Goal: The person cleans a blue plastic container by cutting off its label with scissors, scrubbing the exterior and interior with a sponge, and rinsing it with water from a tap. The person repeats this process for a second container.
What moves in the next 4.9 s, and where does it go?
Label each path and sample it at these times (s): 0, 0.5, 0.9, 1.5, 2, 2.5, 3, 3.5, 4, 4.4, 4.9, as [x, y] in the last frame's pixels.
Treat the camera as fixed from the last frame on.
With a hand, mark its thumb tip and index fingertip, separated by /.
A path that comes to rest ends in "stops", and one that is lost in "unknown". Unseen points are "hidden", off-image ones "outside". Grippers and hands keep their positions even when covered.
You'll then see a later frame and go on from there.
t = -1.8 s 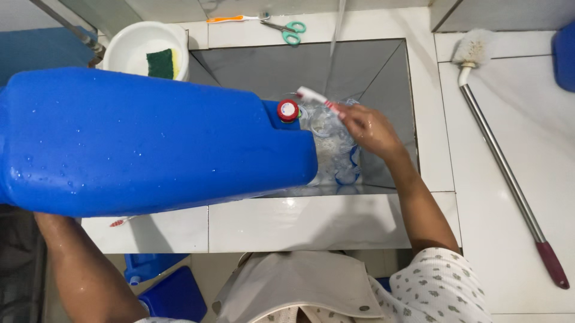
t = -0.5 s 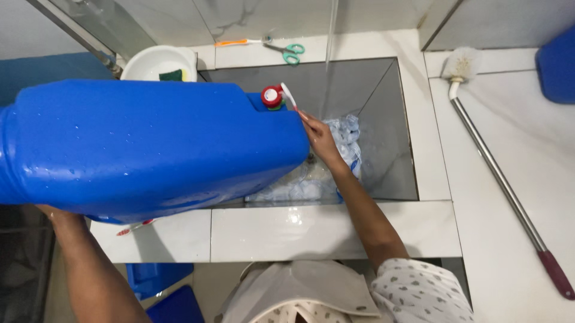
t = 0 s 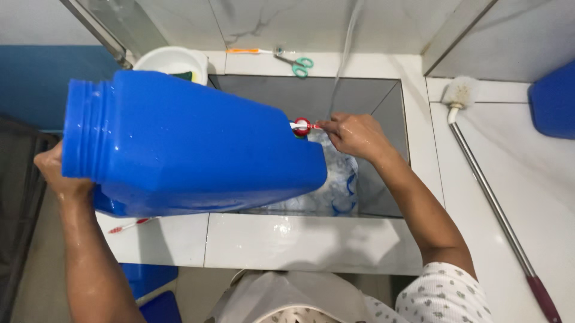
blue plastic water container: [193, 148] [260, 147] [291, 144] [325, 147] [319, 135] [298, 98] [260, 87] [271, 83] [273, 101] [265, 102] [272, 108]
red and white toothbrush: [310, 126] [345, 67] [339, 55] stops
left hand: [86, 144]/[86, 138] [193, 155]/[186, 149] [264, 142]/[254, 135] [342, 127]/[331, 111] [310, 121]/[307, 129] [231, 133]/[243, 135] [166, 147]/[181, 142] [164, 142]/[178, 137] [175, 151]/[189, 148] [169, 154]/[184, 150] [176, 155]/[190, 154]
right hand: [336, 125]/[325, 116] [351, 78]/[345, 68] [328, 86]/[324, 91] [345, 78]/[339, 81] [325, 117]/[327, 87] [316, 35]/outside outside/[362, 5] outside/[366, 1] [337, 21]/[352, 15] [334, 23]/[349, 25] [336, 32]/[352, 32]

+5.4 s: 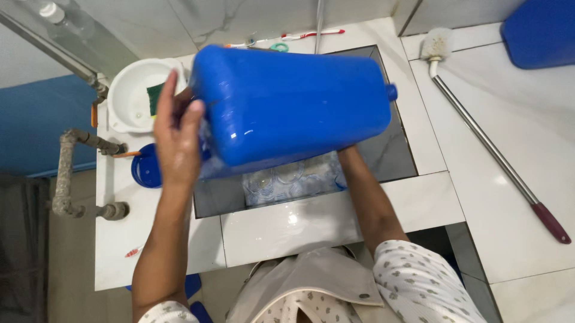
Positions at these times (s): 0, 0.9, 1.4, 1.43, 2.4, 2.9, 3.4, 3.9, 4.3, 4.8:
blue plastic water container: [292, 106] [301, 125] [308, 125] [306, 123] [319, 127] [311, 128] [271, 85] [255, 97] [252, 76] [251, 102]
left hand: [201, 104]/[175, 71] [259, 96]/[238, 80] [305, 122]/[291, 106] [304, 120]/[288, 107] [320, 105]/[318, 84] [281, 136]/[276, 124] [205, 151]/[225, 153] [165, 163]/[177, 157] [157, 152]/[167, 146] [152, 160]/[168, 156]
right hand: [317, 95]/[317, 84] [339, 78]/[350, 56] [321, 87]/[312, 73] [325, 76]/[316, 71] [321, 58]/[317, 62] [303, 107]/[310, 103] outside outside outside outside

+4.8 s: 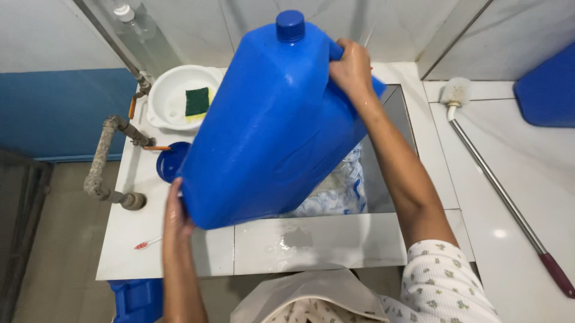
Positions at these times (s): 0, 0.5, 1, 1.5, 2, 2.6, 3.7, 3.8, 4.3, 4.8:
blue plastic water container: [274, 130] [278, 124] [353, 116] [355, 115] [349, 118] [350, 118] [325, 104] [340, 100] [367, 95] [339, 138]
left hand: [169, 173]/[182, 171] [168, 154]/[164, 139] [209, 83]/[192, 69] [129, 128]/[133, 127] [123, 128]/[121, 122] [130, 135]/[117, 127] [202, 133]/[217, 118] [226, 131]/[245, 119] [228, 128]/[243, 120] [207, 165]/[192, 151]
right hand: [324, 47]/[333, 40] [353, 80]/[353, 73] [313, 141]/[311, 135] [309, 146]/[308, 141] [312, 148]/[311, 143] [313, 150]/[312, 144] [310, 149]/[309, 143] [315, 149]/[315, 143] [338, 151]/[338, 145] [409, 141]/[413, 135]

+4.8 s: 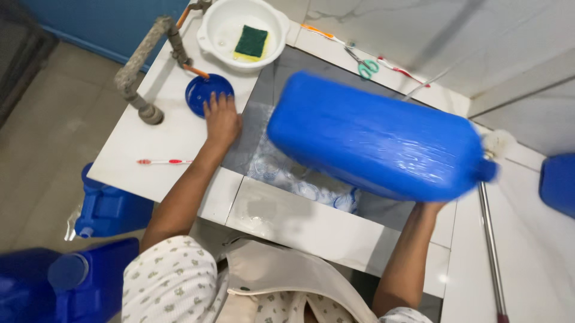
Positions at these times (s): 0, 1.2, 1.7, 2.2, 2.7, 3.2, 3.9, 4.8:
blue plastic water container: [377, 139] [371, 188] [371, 188] [371, 188] [371, 188] [360, 176] [329, 167] [346, 158]
round blue lid: [208, 94] [379, 126] [380, 130] [394, 102] [417, 94] [409, 95] [414, 93] [434, 138]
left hand: [238, 115]/[230, 95] [372, 109]/[373, 113] [383, 111]/[380, 119] [380, 121]/[382, 116] [397, 180]/[388, 175] [346, 177]/[350, 172] [309, 167]/[309, 157] [334, 155]/[331, 146]
right hand: [442, 168]/[448, 164] [403, 97]/[396, 100] [406, 95]/[398, 101] [404, 102]/[398, 96] [398, 123]/[390, 112] [396, 123]/[390, 113] [393, 124]/[388, 115] [457, 131]/[450, 128]

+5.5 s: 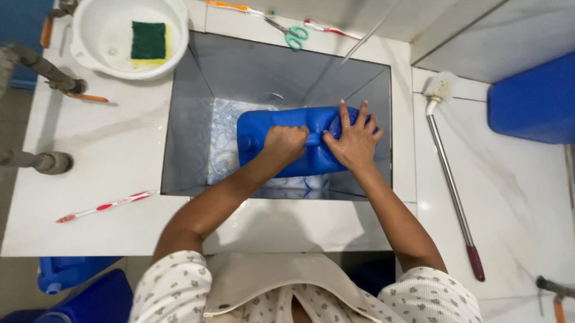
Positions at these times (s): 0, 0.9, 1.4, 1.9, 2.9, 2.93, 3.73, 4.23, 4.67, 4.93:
blue plastic water container: [301, 141] [275, 132] [306, 130] [272, 135] [269, 140] [264, 138] [45, 285] outside outside outside
round blue lid: [352, 127] [287, 78] [364, 120] [295, 86] [293, 126] [285, 124] hidden hidden outside outside
left hand: [302, 142]/[301, 137] [271, 115]/[254, 106] [332, 113]/[331, 92] [266, 121]/[250, 117] [254, 131]/[250, 123] [247, 132]/[242, 124] unknown
right hand: [325, 135]/[343, 102] [338, 58]/[331, 65] [335, 56]/[331, 60] [336, 49]/[332, 55] [330, 63]/[327, 70] [328, 65]/[325, 71] [197, 60]/[189, 63] outside [48, 295]/[51, 298] [64, 305]/[69, 303]

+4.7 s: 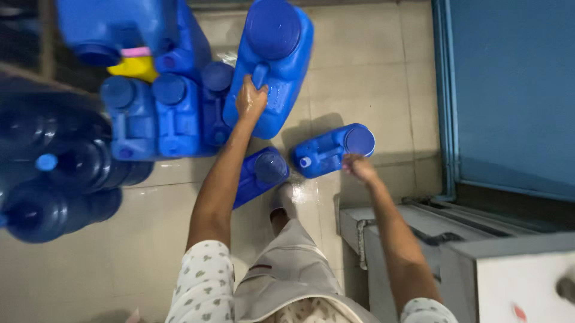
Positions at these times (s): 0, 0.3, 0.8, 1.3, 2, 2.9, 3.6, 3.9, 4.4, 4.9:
blue plastic water container: [268, 72] [271, 98] [267, 119] [292, 104] stops
blue plastic water container: [331, 151] [331, 151] [342, 164] [343, 135] [529, 230] outside outside outside outside outside
round blue lid: [272, 29] [273, 58] [266, 81] [292, 80] hidden hidden hidden hidden hidden hidden
left hand: [266, 87]/[248, 77] [273, 105]/[260, 99] [271, 118]/[256, 112] [342, 142]/[335, 128] outside/[551, 218] outside outside outside outside outside
right hand: [344, 153]/[338, 153] [332, 163]/[332, 166] [340, 165]/[344, 162] [344, 164]/[343, 152] outside outside outside outside outside outside

